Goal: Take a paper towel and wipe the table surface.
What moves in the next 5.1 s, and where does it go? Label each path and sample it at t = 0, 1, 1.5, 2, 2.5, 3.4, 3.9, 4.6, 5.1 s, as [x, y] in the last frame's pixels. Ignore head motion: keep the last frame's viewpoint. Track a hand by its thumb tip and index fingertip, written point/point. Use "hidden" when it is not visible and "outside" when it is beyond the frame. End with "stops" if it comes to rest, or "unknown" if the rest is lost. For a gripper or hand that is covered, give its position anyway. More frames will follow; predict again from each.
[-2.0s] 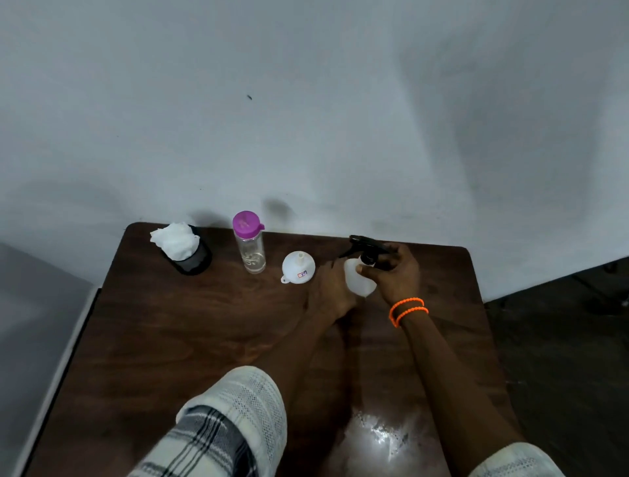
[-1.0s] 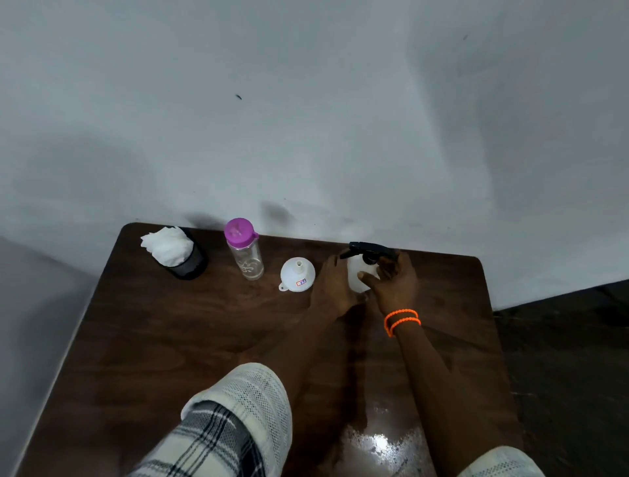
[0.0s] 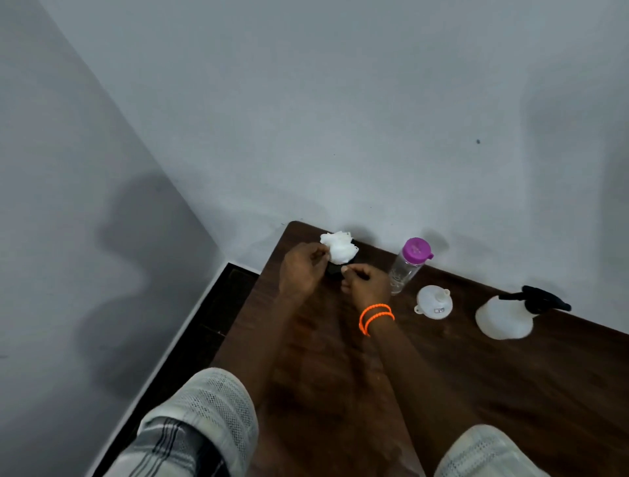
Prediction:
folded white paper towel: hidden [354, 256] [356, 282] [319, 335] [313, 338] [296, 314] [303, 380] [327, 301] [268, 343]
left hand: [326, 257]/[326, 251] [333, 258]/[330, 249] [333, 296]/[332, 280] [297, 354]/[300, 321] [310, 371]/[310, 357] [286, 338]/[286, 318] [293, 415]/[294, 381] [316, 324]/[314, 308] [251, 377]/[254, 352]
right hand: [345, 271]/[345, 272] [363, 262]/[360, 260] [377, 289]/[375, 287] [358, 359]/[359, 346] [321, 368]/[319, 338] [302, 341]/[303, 326] [306, 420]/[308, 394] [326, 325]/[330, 305] [274, 387]/[276, 362]

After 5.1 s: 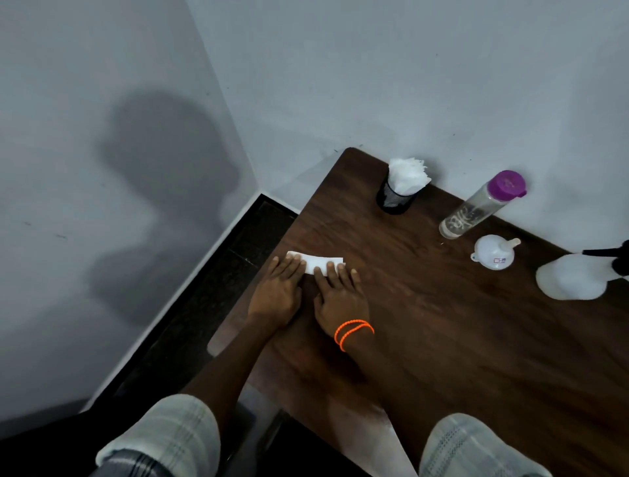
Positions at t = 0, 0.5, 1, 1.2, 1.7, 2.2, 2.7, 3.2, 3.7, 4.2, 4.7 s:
folded white paper towel: [316, 264] [318, 337] [403, 382] [424, 342] [441, 251] [459, 270] [471, 372] [497, 387] [549, 311] [548, 342] [530, 447]
left hand: [298, 291]/[300, 270] [306, 378]/[304, 345] [387, 434]/[384, 392] [406, 383]/[401, 350] [430, 270]/[423, 251] [439, 293]/[445, 265] [445, 410]/[443, 377] [470, 419]/[469, 384] [523, 318]/[530, 295] [521, 355]/[529, 329] outside/[490, 449]
right hand: [319, 304]/[320, 284] [334, 386]/[325, 351] [413, 437]/[407, 394] [426, 388]/[424, 355] [440, 279]/[440, 259] [456, 298]/[458, 281] [462, 420]/[467, 386] [495, 430]/[497, 400] [553, 341]/[546, 316] [552, 375]/[545, 352] outside/[526, 461]

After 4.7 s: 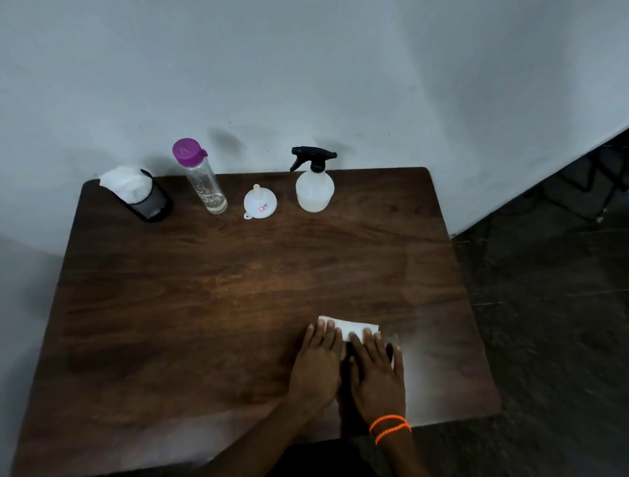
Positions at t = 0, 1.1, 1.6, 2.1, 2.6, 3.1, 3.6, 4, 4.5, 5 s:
folded white paper towel: [349, 329] [395, 239] [395, 311] [321, 332] [203, 348] [234, 384] [325, 345] [297, 357] [375, 369] [382, 375]
left hand: [336, 378]/[331, 351] [384, 255]/[383, 234] [373, 326]/[382, 301] [299, 353]/[308, 325] [181, 391]/[192, 363] [212, 435]/[223, 403] [298, 369]/[310, 343] [264, 399]/[278, 368] [350, 395]/[358, 369] [362, 399]/[370, 370]
right hand: [353, 363]/[352, 341] [395, 262]/[400, 243] [386, 341]/[399, 319] [305, 365]/[325, 340] [202, 386]/[216, 353] [244, 423]/[245, 386] [324, 383]/[334, 356] [292, 395]/[301, 365] [369, 405]/[376, 380] [375, 408]/[383, 385]

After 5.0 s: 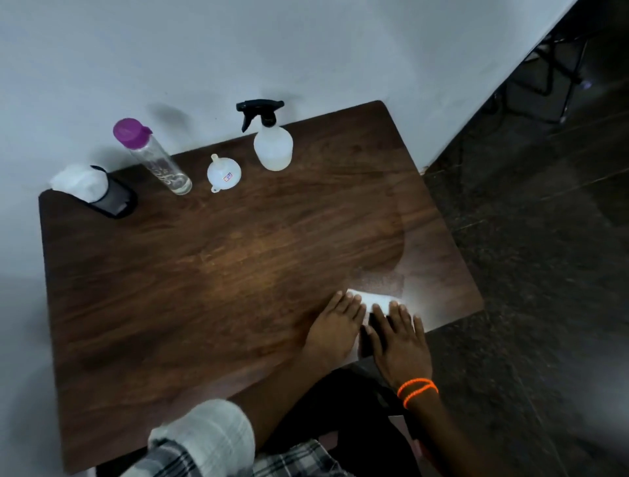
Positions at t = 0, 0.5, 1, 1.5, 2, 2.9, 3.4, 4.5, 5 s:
folded white paper towel: [374, 302] [400, 251] [332, 214] [222, 269] [171, 353] [301, 342] [327, 332] [340, 256] [434, 226]
left hand: [359, 325]/[364, 301] [384, 267]/[387, 247] [326, 232]/[320, 217] [207, 298]/[213, 275] [166, 402]/[168, 377] [288, 393]/[289, 371] [313, 367]/[311, 330] [334, 257]/[333, 250] [425, 226]/[424, 222]
right hand: [373, 331]/[378, 310] [398, 273]/[402, 261] [336, 236]/[337, 222] [236, 295]/[234, 278] [195, 374]/[188, 356] [314, 370]/[307, 348] [349, 348]/[345, 327] [347, 255]/[343, 255] [435, 233]/[437, 222]

